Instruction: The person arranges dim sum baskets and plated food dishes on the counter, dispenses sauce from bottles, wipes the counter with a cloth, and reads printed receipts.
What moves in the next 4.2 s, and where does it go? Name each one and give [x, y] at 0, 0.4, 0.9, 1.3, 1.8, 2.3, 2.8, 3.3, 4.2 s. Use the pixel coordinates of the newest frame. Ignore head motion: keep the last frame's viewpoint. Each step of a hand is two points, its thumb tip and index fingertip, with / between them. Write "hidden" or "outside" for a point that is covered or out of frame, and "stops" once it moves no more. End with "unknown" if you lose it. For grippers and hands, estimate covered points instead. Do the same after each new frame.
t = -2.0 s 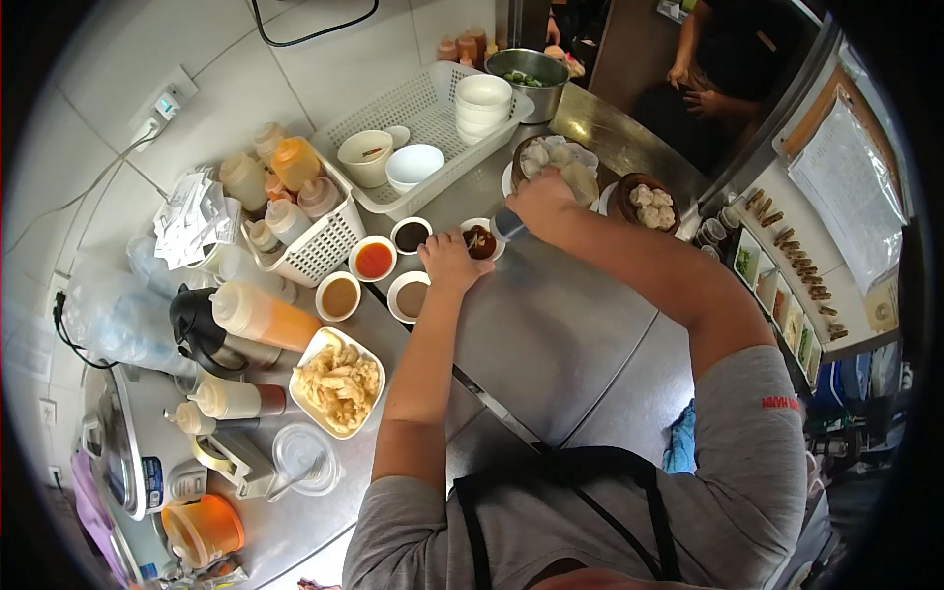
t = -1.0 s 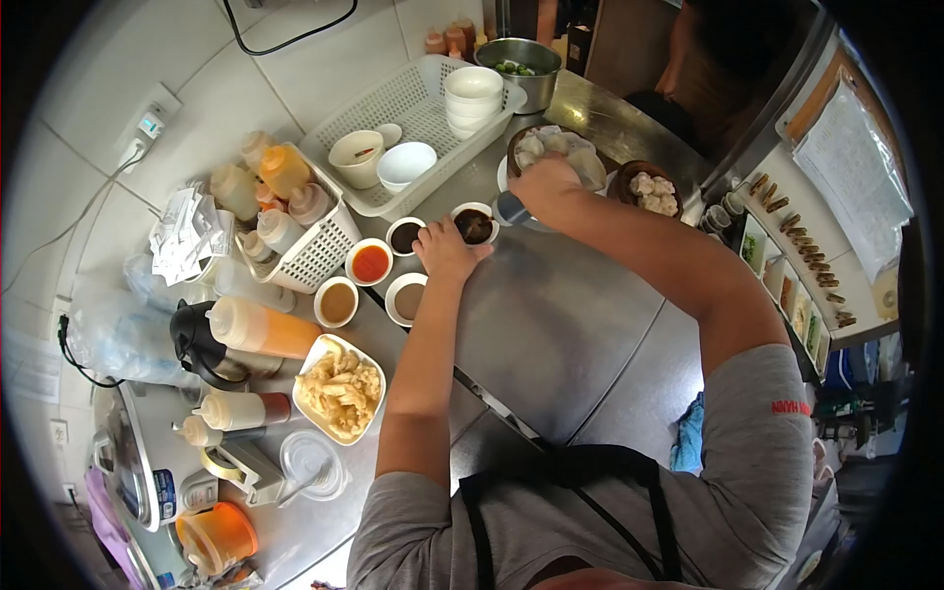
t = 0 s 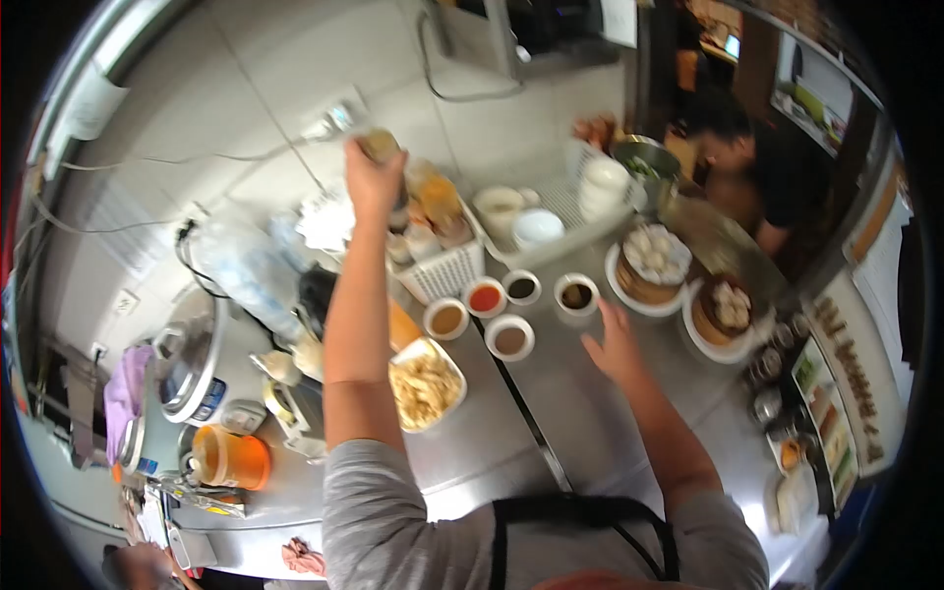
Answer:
dark sauce squeeze bottle: [381, 156] [379, 227] hidden hidden hidden hidden hidden hidden hidden
short printed receipt: [94, 106] [94, 106] [94, 97] outside outside outside stops
long printed receipt: hidden outside outside outside outside outside [623, 19] [682, 221] [656, 250]
left hand: [403, 153]/[368, 142] [399, 215]/[373, 212] [81, 112]/[105, 121] outside outside outside [589, 35]/[582, 26] [641, 303]/[641, 272] [640, 278]/[645, 245]
right hand: [588, 340]/[601, 297] [598, 362]/[600, 343] [599, 361]/[601, 349] [602, 360]/[602, 351] [606, 359]/[606, 353] [606, 357]/[606, 352] [601, 352]/[600, 350] [715, 246]/[717, 206] [683, 290]/[686, 251]

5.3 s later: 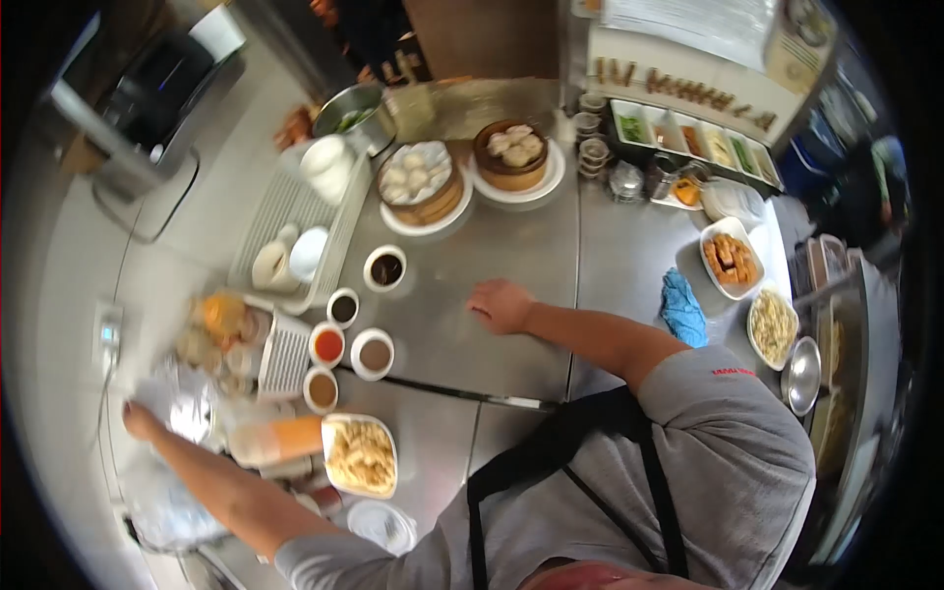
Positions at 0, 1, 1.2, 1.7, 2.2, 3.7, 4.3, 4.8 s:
wooden clothespin: [599, 69] [604, 63] [553, 114] [551, 133] hidden [556, 128] stops
blue cloth: [681, 308] [681, 308] [681, 308] [681, 308] [681, 308] [672, 313] [616, 368] [546, 425]
white dish of fried rice: [773, 327] [773, 327] [773, 327] [773, 327] [773, 327] [759, 322] [763, 333] [734, 342]
left hand: [128, 397]/[125, 400] [177, 409]/[178, 410] [183, 399]/[184, 402] [181, 408]/[184, 411] [134, 354]/[115, 354] [684, 333]/[682, 302] [627, 389]/[618, 376] [554, 448]/[540, 437]
right hand: [477, 313]/[474, 310] [608, 60]/[611, 60] [555, 98]/[557, 102] [548, 123]/[550, 122] [530, 199]/[527, 201] [779, 301]/[770, 301] [782, 345]/[766, 330] [753, 367]/[741, 351]

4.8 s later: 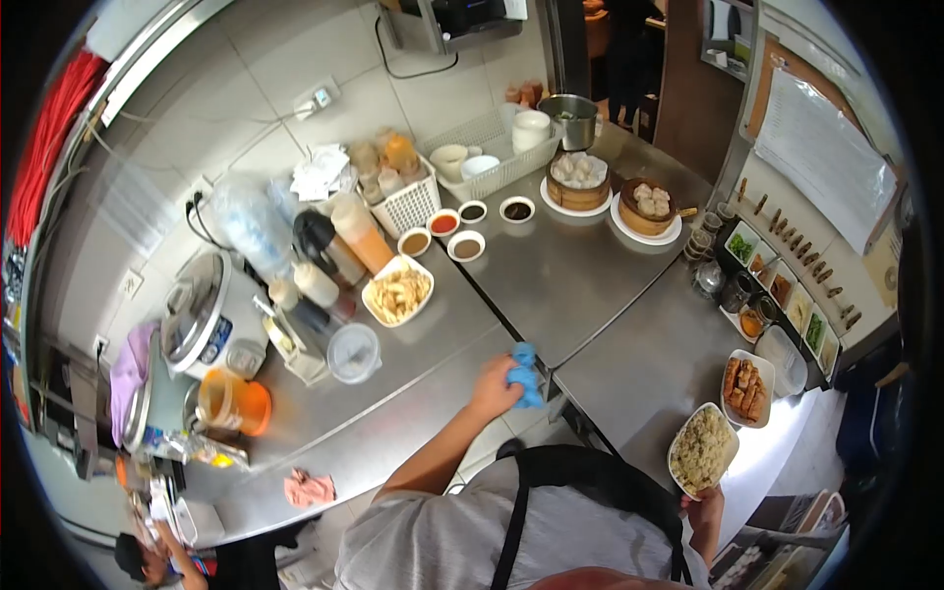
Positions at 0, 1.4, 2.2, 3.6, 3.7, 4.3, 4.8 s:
blue cloth: [525, 376] [417, 382] [417, 382] [422, 379] [426, 376] [597, 405] [662, 385]
white dish of fried rice: [702, 450] [652, 387] [652, 383] [632, 340] [625, 331] stops
left hand: [517, 382]/[516, 365] [392, 319]/[401, 316] [391, 317]/[401, 314] [424, 365]/[415, 347] [437, 373]/[430, 359] [597, 376]/[605, 363] [561, 337]/[563, 333]
right hand: [701, 491]/[702, 472] [667, 425]/[670, 406] [667, 422]/[669, 405] [633, 378]/[638, 369] [628, 368]/[632, 362] [620, 392]/[623, 376] [657, 392]/[663, 374]

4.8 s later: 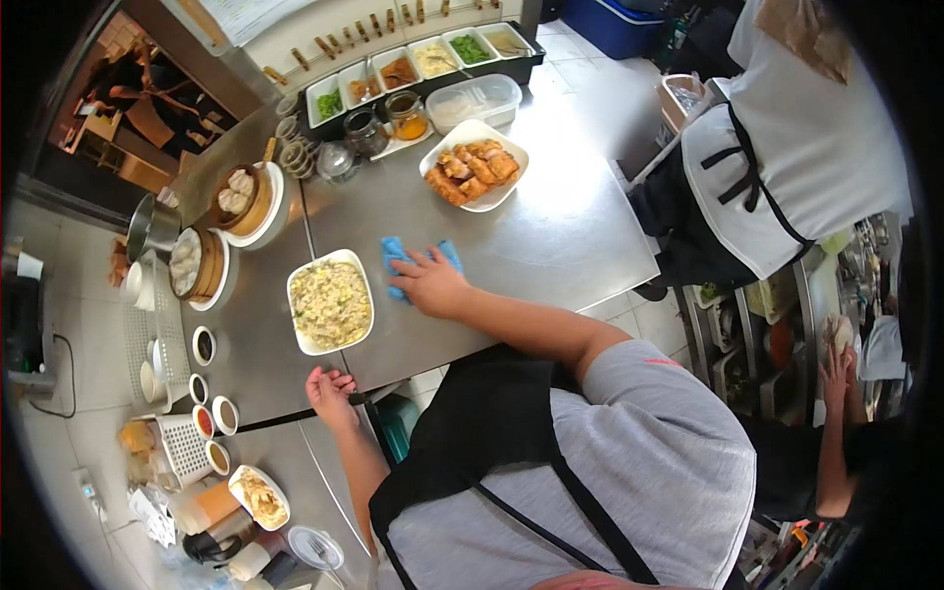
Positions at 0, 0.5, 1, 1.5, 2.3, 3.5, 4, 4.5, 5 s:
blue cloth: [419, 265] [571, 226] [390, 275] [298, 278] [334, 207] [461, 315] [577, 179] [567, 160] [440, 200]
white dish of fried rice: [330, 302] [331, 303] [337, 328] [324, 341] [294, 370] [322, 297] [326, 288] stops
white dish of sliced browned meat: [474, 167] [474, 167] [474, 167] [474, 167] [474, 167] [474, 167] [474, 167] [476, 185] [485, 234]
left hand: [321, 374]/[319, 367] [292, 347]/[321, 342] [329, 372]/[316, 356] [303, 394]/[281, 378] [285, 414]/[267, 404] [308, 340]/[289, 324] [425, 239]/[419, 234] [465, 227]/[461, 218] [454, 271]/[448, 251]
right hand: [415, 289]/[399, 274] [570, 228]/[564, 211] [376, 264]/[364, 255] [295, 275]/[281, 295] [321, 226]/[314, 217] [491, 341]/[472, 333] [579, 192]/[574, 180] [562, 159]/[553, 151] [450, 190]/[442, 190]

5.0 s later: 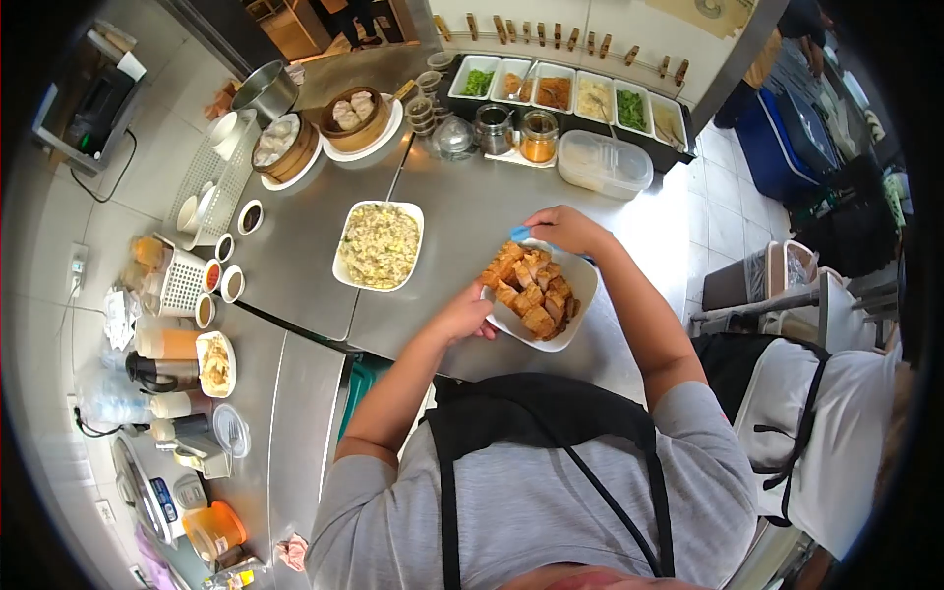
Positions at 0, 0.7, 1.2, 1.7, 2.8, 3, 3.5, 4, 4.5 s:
blue cloth: [522, 233] [567, 294] [528, 322] [517, 333] [538, 265] [543, 283] [529, 326] [346, 316] [303, 258]
white dish of sliced browned meat: [537, 292] [504, 273] [482, 260] [465, 257] stops
left hand: [488, 307]/[497, 284] [459, 283]/[461, 262] [432, 281]/[434, 272] [357, 290]/[353, 283] [413, 291]/[408, 296] [404, 318]/[402, 324] [383, 353]/[376, 348] [266, 425]/[261, 419] [232, 466]/[220, 461]
right hand: [532, 235]/[527, 229] [552, 281]/[559, 267] [511, 298]/[510, 292] [495, 309]/[499, 315] [527, 232]/[523, 233] [534, 262]/[534, 267] [519, 347]/[508, 332] [341, 332]/[328, 318] [287, 266]/[283, 250]

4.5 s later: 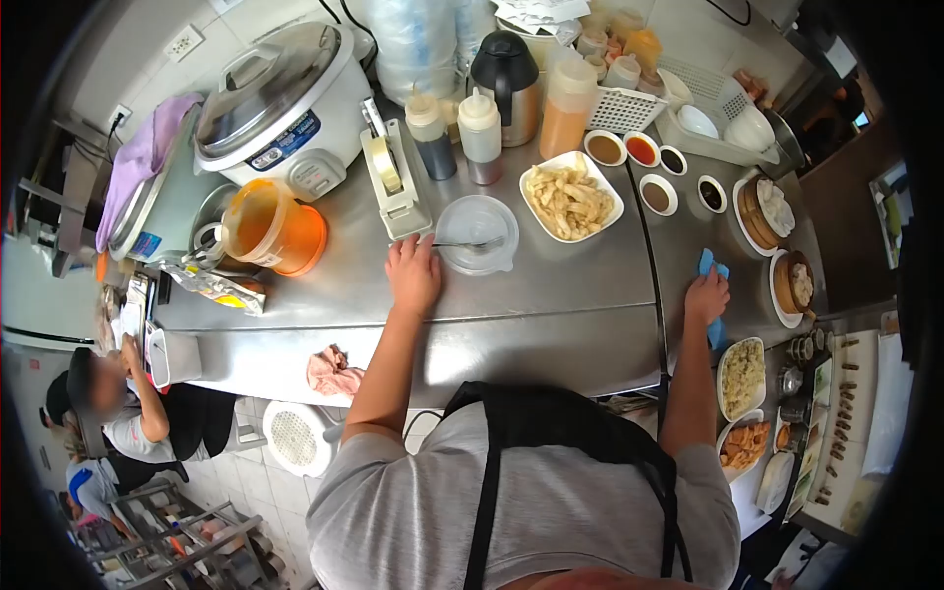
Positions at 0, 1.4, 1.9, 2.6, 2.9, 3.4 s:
blue cloth: [712, 292] [604, 299] [531, 278] [541, 318] [548, 326] [548, 326]
metal fork: [457, 245] [357, 254] stops
round clear plastic lid: [476, 235] [476, 235] [497, 263] [551, 276] [474, 285] [446, 276]
left hand: [432, 259]/[430, 236] [424, 238]/[426, 225] [477, 239]/[471, 232] [525, 257]/[528, 258] [461, 260]/[454, 251] unknown
right hand: [704, 277]/[714, 267] [604, 301]/[607, 289] [501, 276]/[499, 264] [565, 280]/[544, 278] [606, 307]/[600, 293] [685, 313]/[685, 306]

